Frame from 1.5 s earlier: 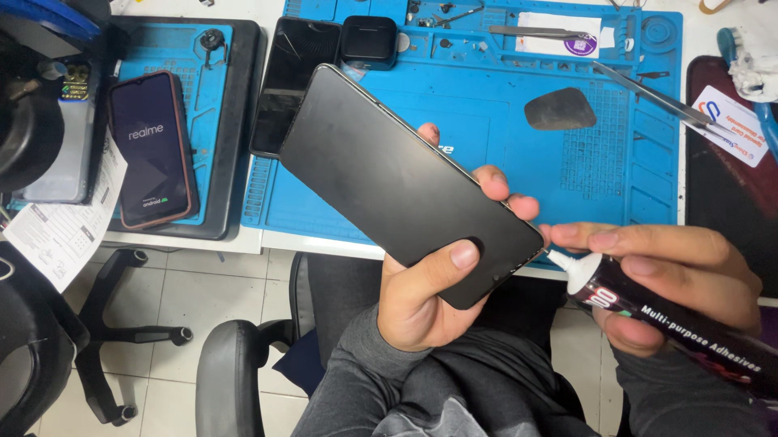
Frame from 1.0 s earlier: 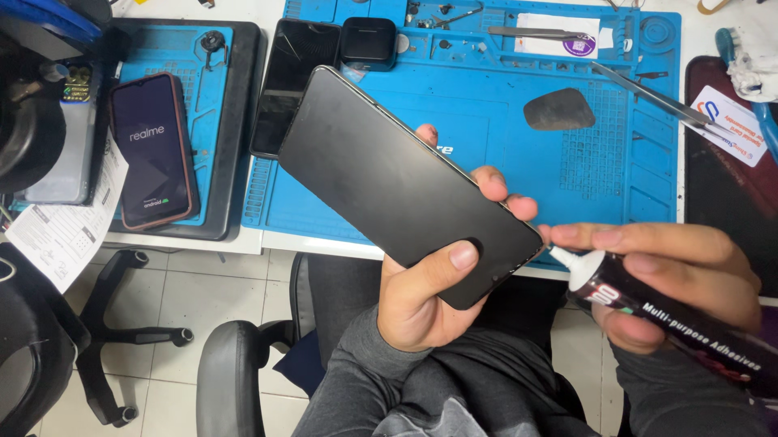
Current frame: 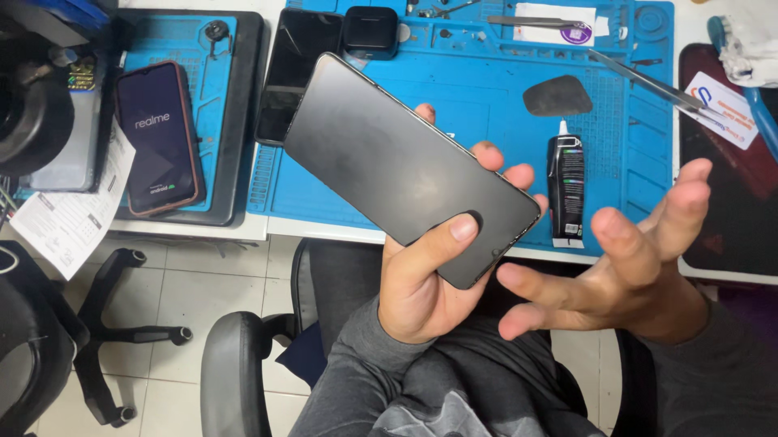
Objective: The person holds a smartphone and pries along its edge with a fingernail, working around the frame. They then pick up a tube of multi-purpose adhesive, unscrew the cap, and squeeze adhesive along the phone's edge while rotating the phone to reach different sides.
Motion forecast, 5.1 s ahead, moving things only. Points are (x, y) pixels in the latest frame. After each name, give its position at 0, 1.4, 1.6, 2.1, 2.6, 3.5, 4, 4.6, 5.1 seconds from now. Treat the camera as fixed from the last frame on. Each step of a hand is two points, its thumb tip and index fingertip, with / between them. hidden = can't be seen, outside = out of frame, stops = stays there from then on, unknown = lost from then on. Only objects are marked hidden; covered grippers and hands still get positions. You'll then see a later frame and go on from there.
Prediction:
large black-screen smartphone: (410, 171) (420, 167) (420, 166) (425, 165) (429, 164) (420, 164) (427, 129) (449, 53) (523, 75)
black tube of multi-purpose adhesive: (566, 188) (566, 188) (566, 188) (566, 188) (566, 188) (566, 188) (566, 188) (757, 85) (707, 147)
left hand: (467, 221)/(426, 118) (471, 226)/(437, 128) (472, 223)/(438, 125) (472, 223)/(442, 121) (476, 230)/(452, 127) (465, 232)/(445, 117) (464, 209)/(420, 121) (455, 125)/(432, 20) (511, 149)/(508, 33)
right hand: (504, 330)/(498, 263) (520, 328)/(508, 248) (518, 328)/(505, 253) (522, 316)/(516, 247) (534, 302)/(537, 236) (521, 286)/(521, 221) (611, 176)/(554, 158) (653, 113)/(726, 16) (621, 181)/(619, 99)

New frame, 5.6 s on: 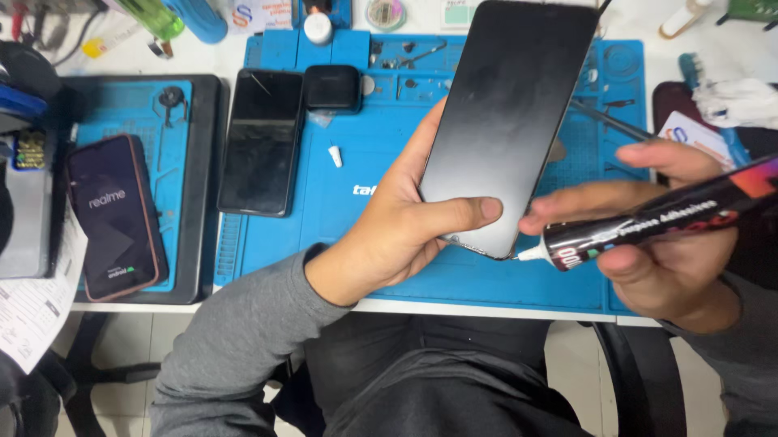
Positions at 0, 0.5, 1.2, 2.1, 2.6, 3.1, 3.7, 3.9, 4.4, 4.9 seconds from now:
large black-screen smartphone: (511, 126) (507, 126) (509, 130) (524, 137) (527, 138) (526, 137) (531, 138) stops
black tube of multi-purpose adhesive: (663, 217) (644, 249) (640, 257) (654, 288) (659, 289) (655, 290) (658, 291) (658, 291) (661, 280) (664, 288)
left hand: (489, 214)/(486, 85) (493, 210)/(481, 95) (494, 212)/(469, 93) (497, 228)/(468, 101) (494, 232)/(470, 102) (495, 231)/(470, 101) (496, 234)/(475, 102) (493, 235)/(472, 106) (494, 240)/(463, 106) (499, 243)/(468, 104)
right hand: (620, 248)/(624, 151) (619, 271)/(643, 172) (602, 272)/(599, 211) (633, 305)/(571, 253) (628, 305)/(577, 256) (618, 335)/(572, 261) (618, 335)/(569, 254) (620, 338)/(572, 260) (623, 304)/(583, 244) (626, 314)/(578, 251)

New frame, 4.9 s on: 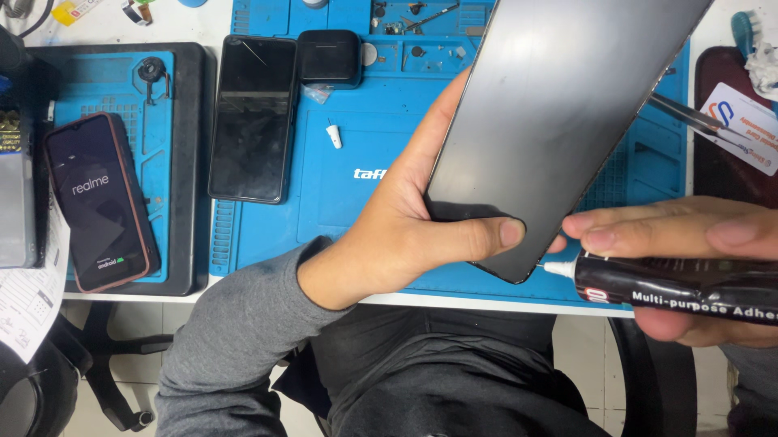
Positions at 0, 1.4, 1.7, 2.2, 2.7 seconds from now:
large black-screen smartphone: (560, 117) (560, 116) (561, 115) (560, 111) (411, 91)
black tube of multi-purpose adhesive: (695, 286) (707, 263) (704, 276) (721, 242) (545, 207)
left hand: (513, 234)/(483, 76) (507, 233)/(496, 82) (508, 235)/(492, 79) (495, 230)/(488, 69) (469, 195)/(398, 80)
right hand: (647, 309)/(598, 240) (660, 290)/(624, 225) (653, 307)/(613, 230) (694, 265)/(661, 200) (516, 213)/(528, 100)

